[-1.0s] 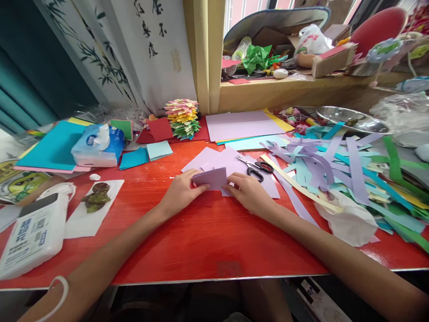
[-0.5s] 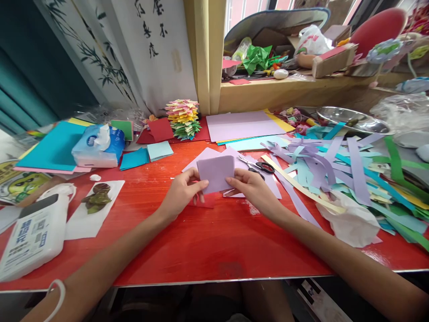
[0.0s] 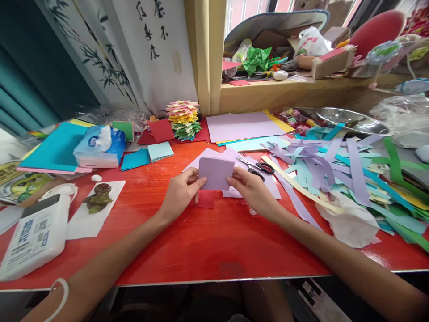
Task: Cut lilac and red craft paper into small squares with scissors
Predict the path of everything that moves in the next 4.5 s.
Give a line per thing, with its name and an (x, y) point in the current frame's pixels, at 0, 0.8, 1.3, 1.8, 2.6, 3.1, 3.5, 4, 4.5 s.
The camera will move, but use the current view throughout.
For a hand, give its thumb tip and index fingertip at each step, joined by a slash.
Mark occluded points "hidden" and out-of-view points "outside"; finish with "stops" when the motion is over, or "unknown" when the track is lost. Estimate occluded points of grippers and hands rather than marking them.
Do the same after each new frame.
stack of small lilac paper squares: (216, 174) (184, 139) (189, 149) stops
stack of lilac paper rectangles: (240, 167) (240, 167) (240, 167) (240, 167) (235, 171) (250, 154) (241, 155) (244, 161) (243, 158)
black-handled scissors: (257, 168) (257, 168) (254, 166) (273, 148) (302, 169) stops
left hand: (207, 178)/(207, 177) (181, 145)/(179, 151) (186, 148)/(180, 140) (210, 167)/(203, 162) (223, 156)/(225, 160) (232, 152)/(241, 145) (218, 157)/(215, 144) (215, 163)/(217, 151) (219, 165)/(219, 149)
right hand: (229, 177)/(224, 177) (233, 171)/(229, 167) (254, 172)/(250, 164) (266, 165)/(261, 161) (245, 186)/(231, 172) (255, 155)/(259, 137) (255, 158)/(253, 150) (252, 162)/(254, 142) (252, 160)/(254, 150)

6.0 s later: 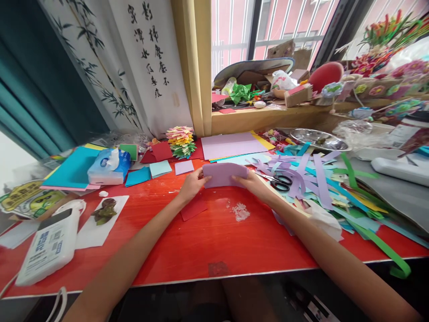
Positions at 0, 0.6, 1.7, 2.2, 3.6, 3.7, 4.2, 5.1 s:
stack of lilac paper rectangles: (225, 174) (225, 177) (226, 161) (221, 169) (224, 173) (223, 174) (223, 175) (226, 178)
red paper square: (194, 207) (194, 207) (194, 207) (194, 207) (194, 207) (194, 207) (191, 209) (212, 183)
left hand: (212, 176)/(212, 169) (215, 183)/(216, 177) (226, 191)/(227, 175) (211, 172)/(206, 162) (212, 180)/(211, 177) (212, 178)/(211, 178) (189, 206)/(184, 195) (205, 174)/(200, 165)
right hand: (235, 176)/(230, 168) (237, 179)/(231, 169) (226, 179)/(222, 167) (237, 174)/(230, 165) (236, 177)/(230, 169) (235, 178)/(230, 170) (237, 180)/(230, 173) (232, 185)/(227, 179)

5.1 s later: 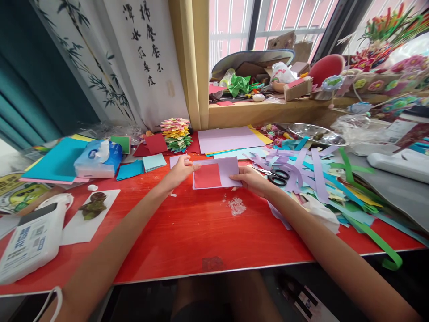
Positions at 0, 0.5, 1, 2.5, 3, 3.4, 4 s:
stack of lilac paper rectangles: (222, 172) (223, 168) (222, 170) (224, 157) (223, 157) (220, 167) (220, 167)
red paper square: (207, 176) (209, 173) (208, 174) (211, 168) (211, 168) (206, 172) (206, 172)
left hand: (201, 167)/(195, 158) (208, 172)/(205, 165) (206, 174)/(205, 163) (209, 170)/(207, 164) (207, 167)/(206, 161) (205, 173)/(206, 165) (206, 174)/(206, 164)
right hand: (229, 179)/(223, 173) (232, 174)/(225, 166) (231, 176)/(225, 168) (225, 172)/(224, 169) (227, 170)/(225, 165) (233, 169)/(227, 163) (232, 171)/(226, 167)

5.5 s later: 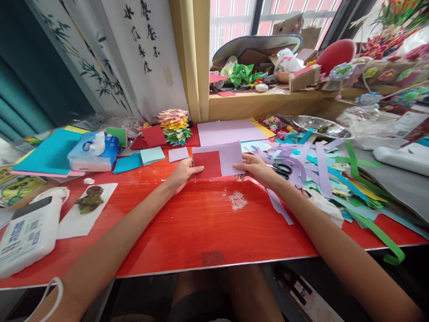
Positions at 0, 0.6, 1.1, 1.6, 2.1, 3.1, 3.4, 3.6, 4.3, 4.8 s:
stack of lilac paper rectangles: (222, 159) (222, 160) (231, 183) (232, 191) (231, 182) (202, 139) (200, 134) (207, 136) (209, 136) (213, 139)
red paper square: (207, 165) (207, 165) (214, 181) (215, 185) (214, 180) (189, 150) (188, 147) (193, 149) (195, 149) (198, 151)
black-handled scissors: (279, 168) (279, 168) (279, 168) (279, 168) (279, 168) (250, 148) (226, 171) stops
left hand: (206, 168)/(205, 164) (207, 169)/(205, 166) (210, 181)/(216, 175) (214, 185)/(222, 173) (214, 184)/(216, 181) (194, 152)/(193, 150) (193, 150)/(192, 147) (199, 153)/(198, 150) (202, 154)/(201, 151) (205, 156)/(204, 152)
right hand: (234, 167)/(228, 160) (234, 168)/(228, 160) (235, 168)/(231, 169) (227, 179)/(230, 183) (241, 163)/(241, 169) (248, 158)/(241, 148) (222, 176)/(219, 178) (223, 174)/(219, 178) (220, 173)/(220, 180) (220, 177)/(219, 179)

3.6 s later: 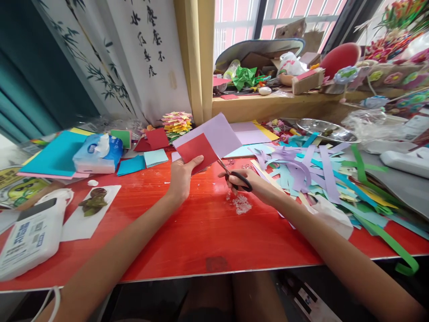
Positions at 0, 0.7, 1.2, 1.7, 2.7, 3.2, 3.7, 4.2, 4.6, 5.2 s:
stack of lilac paper rectangles: (211, 140) (214, 139) (218, 142) (218, 142) (218, 141) (219, 141) (221, 145) (222, 146) (224, 148) (224, 149)
red paper square: (198, 152) (200, 153) (202, 155) (202, 154) (203, 154) (203, 153) (206, 157) (206, 158) (209, 160) (210, 161)
left hand: (203, 157)/(202, 153) (206, 157)/(206, 154) (210, 159)/(209, 155) (209, 159)/(209, 155) (209, 158)/(209, 154) (209, 158)/(209, 153) (212, 162)/(213, 158) (212, 163)/(213, 159) (215, 164)/(215, 160) (217, 166)/(217, 164)
right hand: (227, 178)/(223, 182) (225, 177)/(224, 184) (225, 181)/(223, 182) (224, 180)/(225, 184) (226, 182)/(226, 185) (226, 183)/(227, 187) (226, 179)/(232, 191) (225, 181)/(230, 190) stops

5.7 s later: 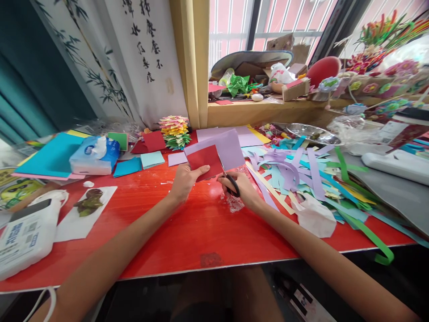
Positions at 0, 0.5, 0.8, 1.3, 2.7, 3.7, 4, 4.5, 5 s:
red paper square: (205, 162) (205, 162) (207, 164) (208, 165) (199, 162) (211, 168) stops
black-handled scissors: (227, 176) (226, 176) (227, 176) (228, 177) (239, 172) (235, 178) stops
left hand: (211, 166)/(211, 167) (211, 167)/(212, 167) (213, 168)/(213, 166) (213, 169)/(213, 168) (203, 166)/(202, 166) (217, 173)/(218, 169) (217, 172)/(219, 173) (217, 173)/(219, 175) (218, 174)/(218, 177)
right hand: (220, 180)/(220, 184) (222, 181)/(221, 185) (223, 182)/(224, 187) (221, 180)/(226, 191) (231, 173)/(232, 184) (225, 171)/(227, 187) (220, 174)/(229, 187) stops

